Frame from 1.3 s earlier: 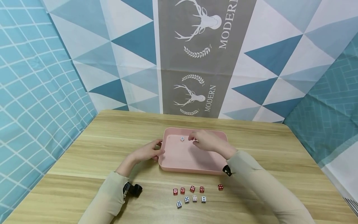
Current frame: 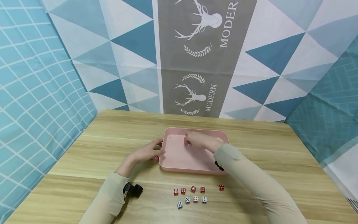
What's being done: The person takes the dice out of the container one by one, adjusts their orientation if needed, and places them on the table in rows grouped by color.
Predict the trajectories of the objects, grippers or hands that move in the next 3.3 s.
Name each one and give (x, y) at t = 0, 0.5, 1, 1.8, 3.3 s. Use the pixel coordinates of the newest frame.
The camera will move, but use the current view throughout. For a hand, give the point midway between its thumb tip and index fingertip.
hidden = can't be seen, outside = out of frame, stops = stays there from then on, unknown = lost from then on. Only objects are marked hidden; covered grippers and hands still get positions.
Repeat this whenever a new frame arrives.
white die: (189, 144) (190, 145) (196, 148) (207, 153) (212, 183)
right hand: (184, 146) (187, 146) (192, 144) (204, 155) (207, 187)

